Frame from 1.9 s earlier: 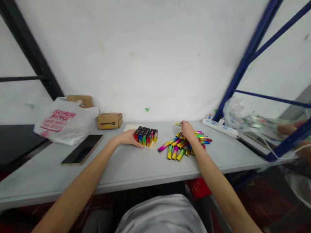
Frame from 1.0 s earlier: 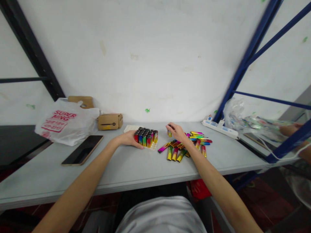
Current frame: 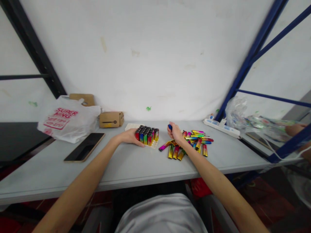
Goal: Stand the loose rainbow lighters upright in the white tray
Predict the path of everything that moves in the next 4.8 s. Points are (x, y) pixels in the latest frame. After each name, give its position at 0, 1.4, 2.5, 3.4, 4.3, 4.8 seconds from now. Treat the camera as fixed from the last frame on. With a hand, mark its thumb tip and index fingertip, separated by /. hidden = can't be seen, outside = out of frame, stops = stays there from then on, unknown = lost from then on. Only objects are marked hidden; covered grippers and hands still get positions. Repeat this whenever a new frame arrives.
blue-topped rainbow lighter: (170, 129) (157, 137) stops
red-topped rainbow lighter: hidden hidden hidden hidden (201, 135) (184, 122)
right hand: (170, 121)/(171, 130) (156, 136)/(158, 135) (184, 138)/(184, 130) (181, 130)/(181, 127) (201, 137)/(201, 138) (185, 121)/(184, 122)

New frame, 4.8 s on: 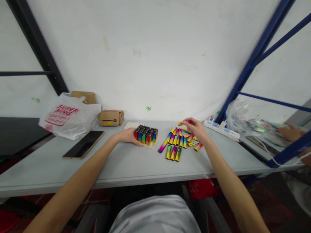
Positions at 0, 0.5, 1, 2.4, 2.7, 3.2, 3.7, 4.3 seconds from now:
red-topped rainbow lighter: (183, 123) (168, 129) (170, 133) (154, 139) stops
magenta-topped rainbow lighter: (163, 147) (163, 147) (163, 147) (163, 147) (164, 146) (163, 139) (167, 130) (169, 134)
right hand: (184, 122)/(183, 123) (166, 128)/(166, 133) (166, 131)/(170, 137) (157, 143)/(160, 144) (162, 150)/(161, 148) (163, 142)/(163, 140) (165, 132)/(164, 132) (166, 132)/(170, 138)

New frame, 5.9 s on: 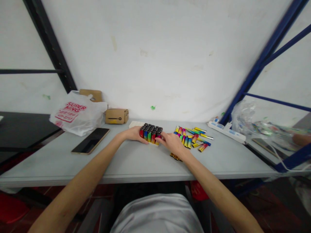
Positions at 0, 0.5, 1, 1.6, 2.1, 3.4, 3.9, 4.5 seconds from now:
white tray filled with lighters: (150, 135) (153, 134) (162, 124) (163, 117) stops
white slotted tray: (136, 124) (136, 124) (136, 124) (136, 124) (140, 124) (161, 136) stops
magenta-topped rainbow lighter: (158, 139) (170, 119) stops
gold rainbow lighter: hidden hidden hidden hidden (185, 130) hidden (173, 128) (172, 127)
left hand: (147, 144)/(150, 133) (150, 141)/(149, 132) (162, 131)/(156, 129) (162, 123)/(157, 122) (139, 129)/(137, 125) (156, 142)/(155, 133) (154, 145)/(153, 133) (153, 144)/(152, 134)
right hand: (156, 139)/(162, 138) (175, 127)/(175, 130) (176, 134)/(175, 131) (176, 134)/(175, 132) (182, 128)/(182, 128) unknown

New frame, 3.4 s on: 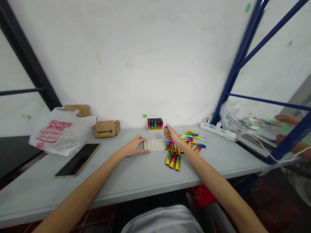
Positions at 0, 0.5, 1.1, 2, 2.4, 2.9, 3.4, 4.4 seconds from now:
gold rainbow lighter: hidden (165, 136) (164, 135) (147, 139) stops
blue-topped rainbow lighter: hidden hidden hidden hidden (169, 130) (164, 136) (163, 130) (154, 139)
left hand: (150, 152)/(149, 142) (148, 155)/(147, 142) (147, 154)/(146, 143) (149, 154)/(146, 146) (148, 153)/(145, 146) (146, 152)/(142, 146) stops

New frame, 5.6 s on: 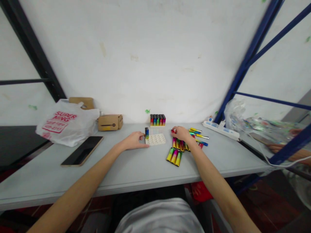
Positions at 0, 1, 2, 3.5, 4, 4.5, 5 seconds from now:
red-topped rainbow lighter: (174, 131) (167, 128) (159, 132) (149, 136) stops
green-topped rainbow lighter: hidden hidden hidden hidden (185, 133) (180, 123) (169, 130)
right hand: (172, 133)/(174, 131) (163, 126)/(165, 131) (155, 132)/(158, 134) (162, 127)/(164, 131) (188, 134)/(185, 133) (179, 122)/(178, 122) (165, 125)/(167, 131)

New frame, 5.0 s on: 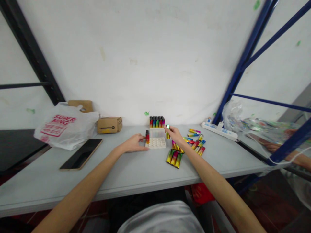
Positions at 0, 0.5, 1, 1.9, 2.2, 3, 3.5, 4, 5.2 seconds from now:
green-topped rainbow lighter: (168, 131) (166, 132) (166, 133) (153, 139) (152, 141) stops
magenta-topped rainbow lighter: hidden hidden hidden (179, 138) (179, 138) (176, 132) (175, 129) hidden (158, 138)
right hand: (165, 127)/(166, 133) (162, 129)/(165, 137) (162, 131)/(165, 138) (151, 140)/(152, 142) (149, 142)/(150, 142) (164, 132)/(167, 134) (172, 129)/(172, 128) unknown

